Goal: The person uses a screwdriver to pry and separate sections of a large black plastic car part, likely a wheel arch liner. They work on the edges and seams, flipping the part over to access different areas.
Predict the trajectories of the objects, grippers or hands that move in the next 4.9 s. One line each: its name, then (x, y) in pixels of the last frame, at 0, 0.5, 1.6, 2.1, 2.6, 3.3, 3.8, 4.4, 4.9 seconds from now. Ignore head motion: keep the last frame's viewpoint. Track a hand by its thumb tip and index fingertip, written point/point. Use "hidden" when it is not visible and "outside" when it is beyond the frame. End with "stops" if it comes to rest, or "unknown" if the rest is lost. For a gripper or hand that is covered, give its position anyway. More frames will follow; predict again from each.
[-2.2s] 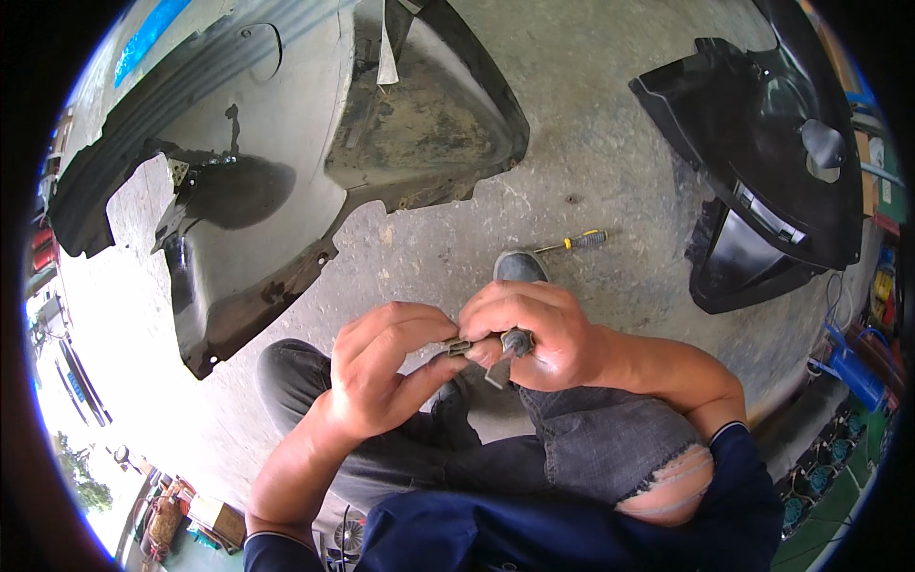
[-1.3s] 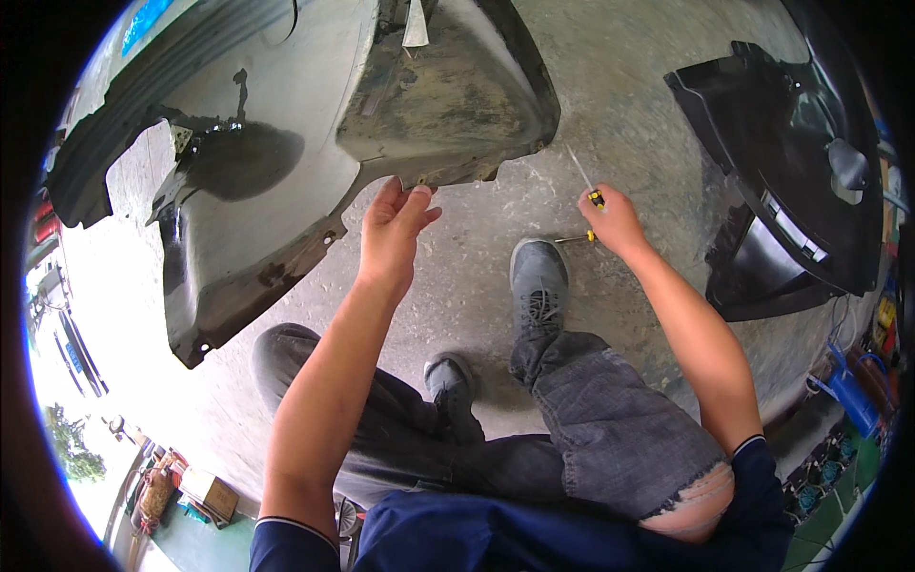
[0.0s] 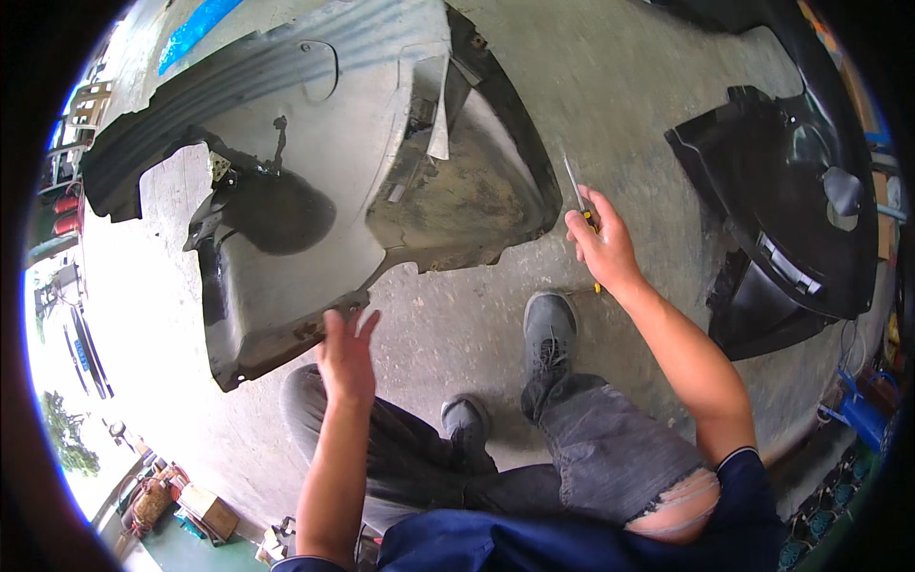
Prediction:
worn dusty wheel arch liner: (336, 179) (286, 185) (297, 223) (309, 217) (293, 206) (291, 212) (290, 212) (279, 207) (274, 204)
yellow and black flathead screwdriver: (586, 213) (543, 194) (558, 196) (524, 240) (504, 230) (513, 199) (513, 187) (517, 205) (502, 199)
left hand: (328, 315)/(333, 290) (291, 344)/(283, 329) (296, 93)/(276, 115) (317, 73)/(301, 95) (282, 75)/(265, 90) (286, 76)/(269, 89) (289, 79)/(272, 88) (286, 67)/(272, 84) (281, 70)/(268, 80)
right hand: (569, 213)/(576, 194) (516, 199)/(530, 175) (546, 200)/(540, 182) (522, 253)/(518, 234) (506, 240)/(501, 232) (515, 209)/(516, 195) (506, 196)/(517, 185) (520, 215)/(519, 200) (504, 211)/(512, 199)

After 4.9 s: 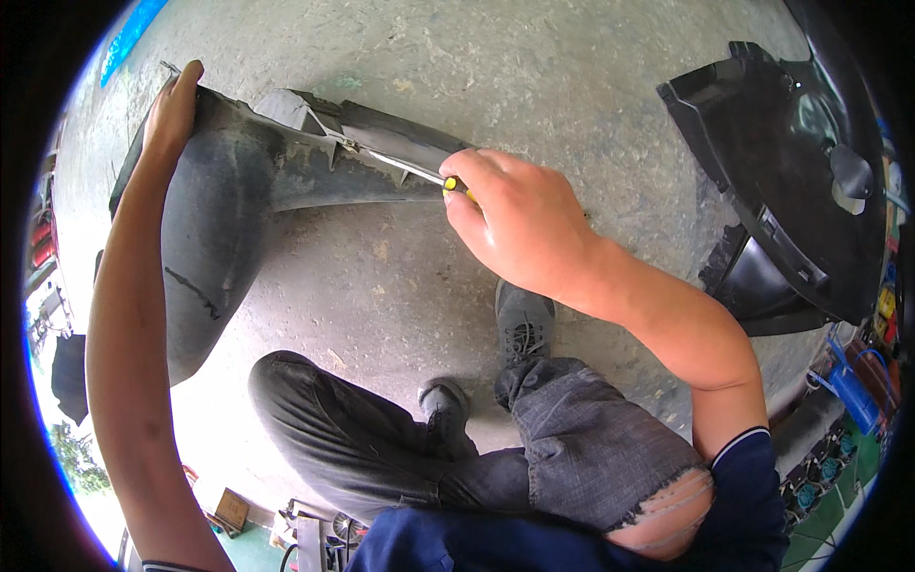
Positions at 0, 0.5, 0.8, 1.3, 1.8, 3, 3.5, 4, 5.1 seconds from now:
worn dusty wheel arch liner: (222, 200) (221, 200) (221, 201) (222, 201) (226, 204) (228, 210) (236, 212) (235, 211) (204, 205)
yellow and black flathead screwdriver: (452, 183) (450, 188) (447, 185) (445, 182) (439, 170) (448, 156) (477, 124) (370, 113) (535, 234)
left hand: (197, 64)/(191, 75) (198, 62)/(196, 80) (199, 62)/(197, 81) (199, 62)/(198, 79) (201, 69)/(194, 89) (203, 74)/(200, 92) (203, 77)/(198, 90) (201, 79)/(196, 94) (167, 73)/(170, 94)
right hand: (455, 199)/(464, 183) (452, 204)/(462, 183) (455, 201)/(454, 176) (455, 199)/(454, 177) (450, 180)/(460, 172) (434, 164)/(455, 170) (442, 156)/(465, 138) (355, 138)/(379, 137) (538, 253)/(536, 233)

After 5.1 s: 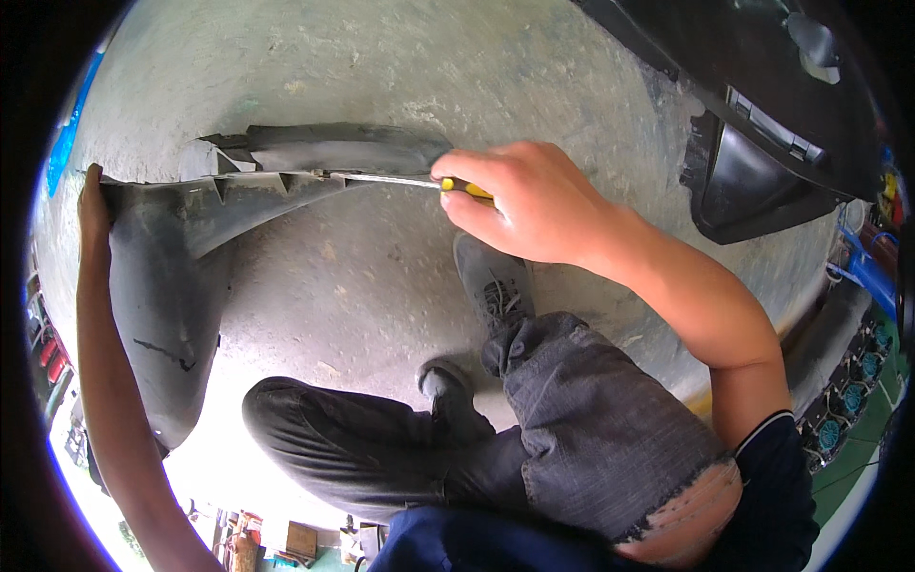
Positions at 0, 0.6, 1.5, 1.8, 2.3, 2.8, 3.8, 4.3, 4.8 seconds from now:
yellow and black flathead screwdriver: (448, 183) (436, 193) (396, 180) (431, 196) (444, 225) (443, 224) (446, 193) (448, 203) (443, 208)
left hand: (97, 165)/(108, 180) (98, 164)/(108, 178) (107, 160)/(113, 162) (105, 162)/(117, 182) stops
right hand: (457, 203)/(450, 182) (450, 210)/(438, 182) (409, 197)/(396, 167) (435, 214)/(421, 183) (448, 240)/(435, 210) (449, 241)/(438, 208) (452, 208)/(438, 183) (452, 220)/(439, 191) (442, 226)/(432, 196)

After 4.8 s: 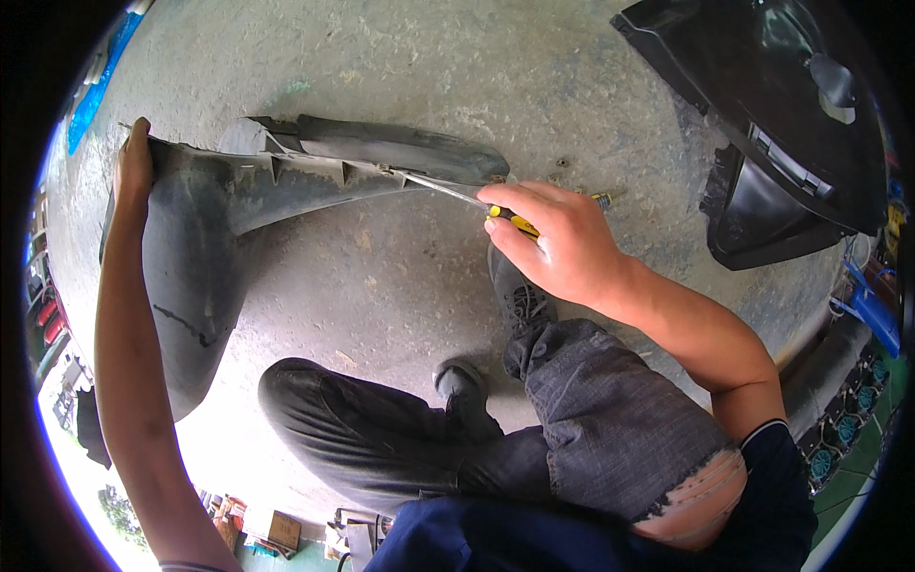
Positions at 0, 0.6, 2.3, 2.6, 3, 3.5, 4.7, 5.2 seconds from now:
worn dusty wheel arch liner: (190, 240) (195, 240) (141, 426) (137, 407) (127, 412) (205, 358) (217, 332) (223, 315)
yellow and black flathead screwdriver: (496, 210) (495, 213) (298, 315) (292, 304) (282, 300) (323, 173) (371, 128) (400, 135)
left hand: (143, 119)/(149, 142) (146, 119)/(150, 142) (202, 350)/(192, 316) (225, 332)/(209, 292) (221, 330)/(205, 306) (270, 221)/(255, 216) (332, 162)/(305, 166) (356, 165)/(327, 165)
right hand: (494, 227)/(488, 198) (496, 227)/(489, 197) (309, 313)/(287, 295) (303, 313)/(284, 293) (288, 318)/(276, 293) (327, 193)/(320, 172) (368, 154)/(386, 141) (396, 159)/(414, 148)

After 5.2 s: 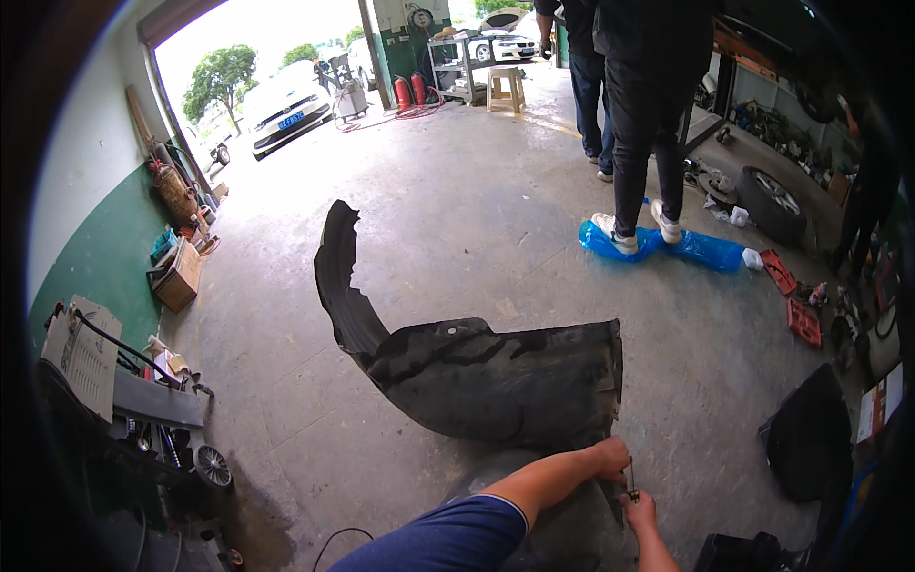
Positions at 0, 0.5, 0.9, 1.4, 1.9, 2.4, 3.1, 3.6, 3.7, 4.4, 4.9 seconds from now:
worn dusty wheel arch liner: (500, 393) (496, 389) (491, 383) (494, 372) (499, 375) (530, 378) (560, 393) stops
yellow and black flathead screwdriver: (633, 495) (645, 483) (656, 472) (655, 507) (646, 514) (643, 517) (638, 512) (639, 505) (639, 503) (632, 506) (634, 511)
left hand: (621, 483)/(613, 466) (629, 468)/(618, 454) (629, 454)/(614, 442) (631, 441)/(613, 431) (629, 445)/(613, 434) (623, 442)/(606, 432) (619, 453)/(604, 438) stops
right hand: (622, 497)/(627, 502) (633, 484)/(639, 489) (645, 472)/(644, 473) (647, 510)/(654, 505) (643, 519)/(645, 511) (640, 526)/(649, 512) (636, 521)/(643, 507) (637, 514)/(640, 501) (637, 512)/(641, 499) (633, 511)/(629, 499) (632, 516)/(634, 503)

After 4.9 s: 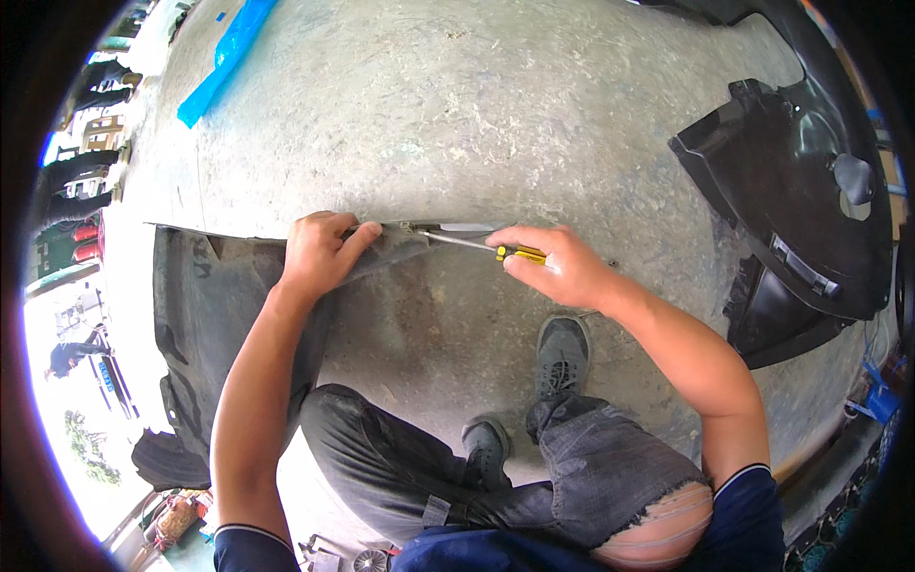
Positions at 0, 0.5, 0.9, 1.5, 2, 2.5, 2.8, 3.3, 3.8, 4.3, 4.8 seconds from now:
worn dusty wheel arch liner: (214, 326) (212, 322) (215, 313) (240, 348) (239, 344) (240, 350) (240, 349) (238, 349) (238, 350) (234, 350) (225, 358)
yellow and black flathead screwdriver: (502, 252) (484, 241) (483, 242) (507, 229) (512, 219) (511, 222) (512, 225) (535, 225) (538, 226) (532, 224) (523, 229)
left hand: (378, 228)/(350, 242) (375, 226)/(348, 239) (388, 226)/(356, 237) (419, 217)/(391, 226) (420, 216)/(391, 221) (421, 219)/(392, 224) (422, 221)/(394, 224) (418, 220)/(391, 223) (415, 217)/(386, 223) (412, 217)/(384, 222) (412, 225)/(382, 228)
right hand: (507, 264)/(489, 243) (490, 252)/(474, 232) (492, 252)/(479, 233) (510, 240)/(511, 224) (517, 227)/(515, 213) (515, 231)/(511, 213) (516, 234)/(512, 216) (537, 234)/(536, 223) (540, 236)/(545, 229) (535, 234)/(537, 226) (528, 241)/(526, 225)

